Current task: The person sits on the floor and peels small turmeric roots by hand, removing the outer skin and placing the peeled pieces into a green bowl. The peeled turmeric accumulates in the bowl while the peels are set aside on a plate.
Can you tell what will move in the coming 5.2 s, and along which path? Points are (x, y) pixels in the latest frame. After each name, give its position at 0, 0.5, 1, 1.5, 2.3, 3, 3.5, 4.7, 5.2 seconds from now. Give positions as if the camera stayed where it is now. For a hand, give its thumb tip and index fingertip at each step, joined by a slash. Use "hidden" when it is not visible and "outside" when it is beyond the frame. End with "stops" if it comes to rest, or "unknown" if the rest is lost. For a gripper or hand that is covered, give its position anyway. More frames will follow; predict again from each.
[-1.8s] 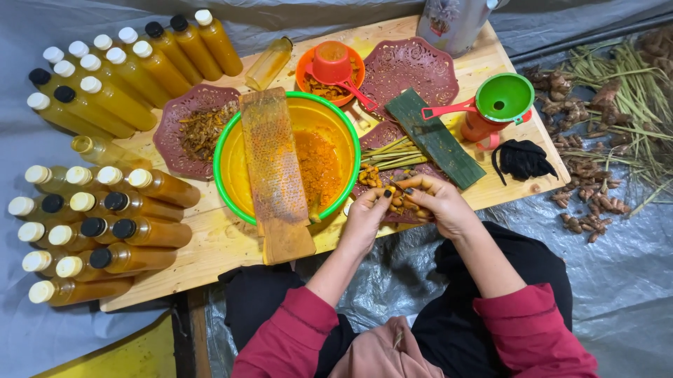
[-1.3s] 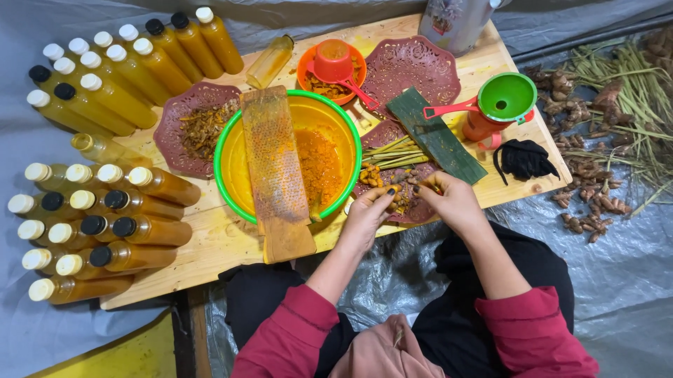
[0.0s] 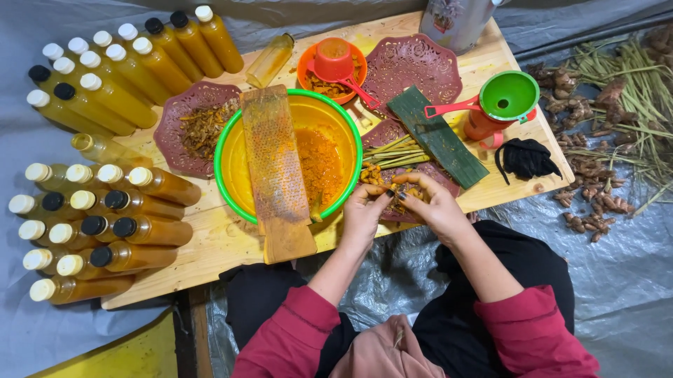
right hand: (403, 196)/(398, 176) (414, 189)/(407, 180) (411, 192)/(406, 187) (406, 191)/(406, 184) (412, 188)/(405, 172) (413, 191)/(405, 182) (413, 191)/(406, 183) (405, 193)/(398, 179) (414, 188)/(406, 180)

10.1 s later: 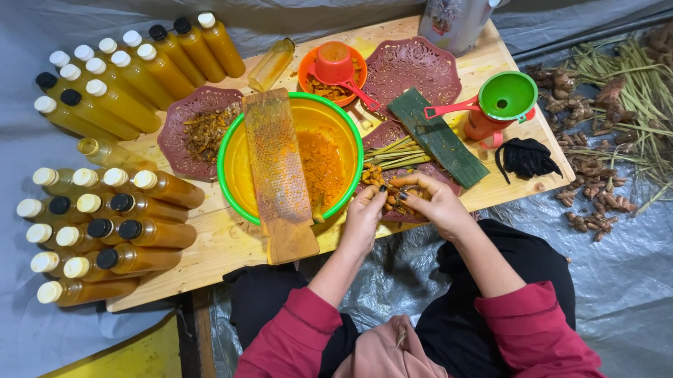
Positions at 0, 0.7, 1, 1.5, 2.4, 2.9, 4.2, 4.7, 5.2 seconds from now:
small turmeric root: (391, 190) (392, 191) (394, 191) (392, 197) (385, 203) (387, 202) (386, 199) (390, 194) (394, 190)
left hand: (384, 189)/(387, 196) (386, 191)/(389, 195) (389, 191)/(393, 194) (395, 200)/(395, 199) (381, 197)/(385, 199) (381, 197)/(385, 197) (382, 196)/(384, 192) (392, 197)/(394, 191) (400, 197)/(393, 193)
right hand: (402, 194)/(394, 179) (405, 195)/(397, 182) (416, 190)/(408, 182) (425, 194)/(432, 194) (382, 169)/(379, 159) (398, 164)/(394, 155) (441, 180)/(448, 171) (425, 187)/(428, 178) (417, 187)/(412, 169)

